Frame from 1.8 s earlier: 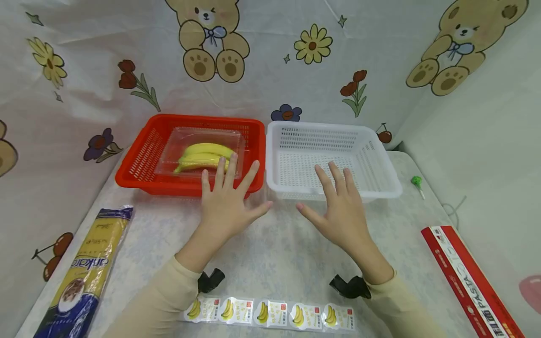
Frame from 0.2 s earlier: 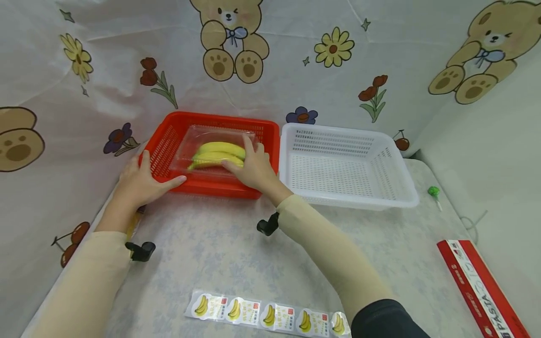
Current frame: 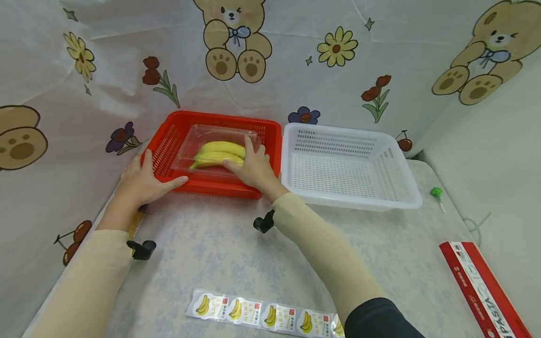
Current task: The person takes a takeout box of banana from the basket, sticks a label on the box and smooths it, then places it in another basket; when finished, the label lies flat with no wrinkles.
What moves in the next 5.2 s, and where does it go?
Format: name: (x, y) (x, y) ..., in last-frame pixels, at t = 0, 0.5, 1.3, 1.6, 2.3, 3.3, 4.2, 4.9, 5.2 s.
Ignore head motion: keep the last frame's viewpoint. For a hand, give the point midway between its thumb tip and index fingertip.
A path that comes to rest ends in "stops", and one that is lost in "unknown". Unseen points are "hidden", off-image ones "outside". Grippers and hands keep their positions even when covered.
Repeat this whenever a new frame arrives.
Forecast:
clear plastic box of bananas: (216, 152) (217, 152) (215, 148) (217, 144) (218, 141) (234, 153) (258, 189) (280, 227) (283, 235)
right hand: (238, 148) (241, 146) (242, 139) (245, 136) (255, 131) (273, 145) (303, 190) (325, 232) (328, 242)

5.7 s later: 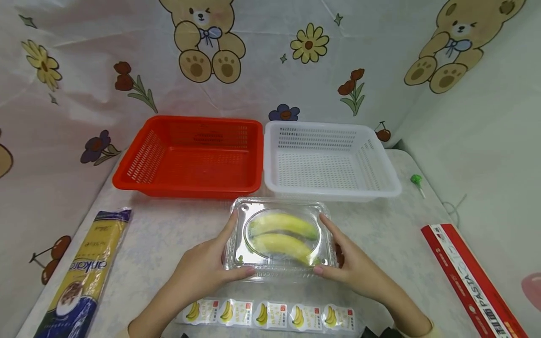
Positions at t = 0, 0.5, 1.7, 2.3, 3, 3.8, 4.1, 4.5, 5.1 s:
clear plastic box of bananas: (281, 238) (292, 232) stops
banana label sticker: (339, 317) (339, 317) (339, 317) (339, 317) (339, 313) (337, 308) (339, 301) (340, 295) (315, 246)
left hand: (249, 241) (263, 230) (331, 300) (332, 313) (332, 316) (333, 314) (333, 307) (340, 296) (309, 242)
right hand: (321, 242) (331, 236) (362, 275) (346, 319) (345, 317) (344, 308) (350, 300) (352, 294) (330, 249)

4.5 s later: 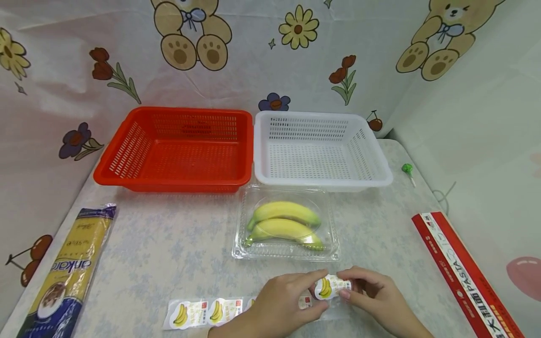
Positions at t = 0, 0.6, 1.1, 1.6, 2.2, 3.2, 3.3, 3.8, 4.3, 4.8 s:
banana label sticker: (332, 287) (307, 240) (287, 211) (284, 210) stops
left hand: (332, 289) (300, 236) (282, 209) (277, 208) (277, 209) (277, 215) stops
right hand: (344, 286) (321, 242) (298, 212) (294, 211) (294, 211) (296, 215) stops

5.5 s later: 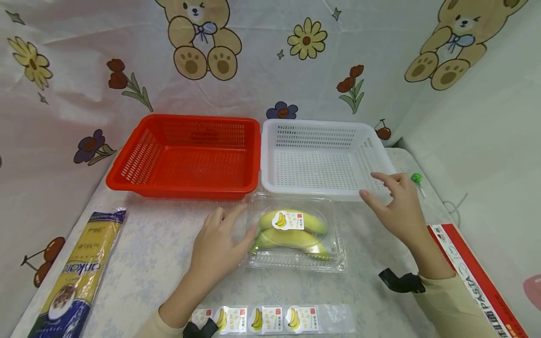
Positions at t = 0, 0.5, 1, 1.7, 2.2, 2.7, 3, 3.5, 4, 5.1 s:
clear plastic box of bananas: (292, 232) (292, 232) (292, 232) (292, 234) (289, 242) (287, 249) (290, 248) (302, 218) (319, 176) (324, 158)
banana label sticker: (288, 221) (288, 221) (288, 221) (287, 223) (283, 231) (278, 237) (280, 234) (291, 204) (308, 162) (323, 142)
left hand: (256, 217) (261, 225) (265, 228) (259, 231) (252, 239) (241, 246) (240, 243) (251, 214) (270, 168) (303, 139)
right hand: (370, 184) (385, 172) (384, 173) unknown

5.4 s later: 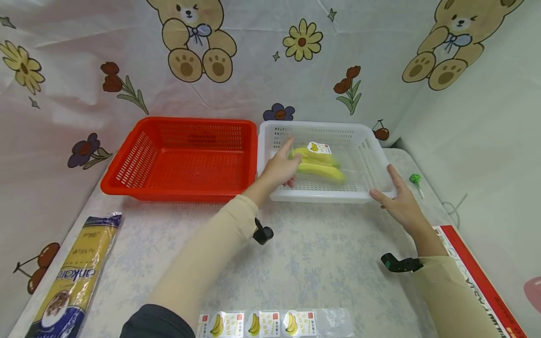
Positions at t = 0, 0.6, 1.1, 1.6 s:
left hand: (302, 144) (301, 153) (303, 156) (316, 154)

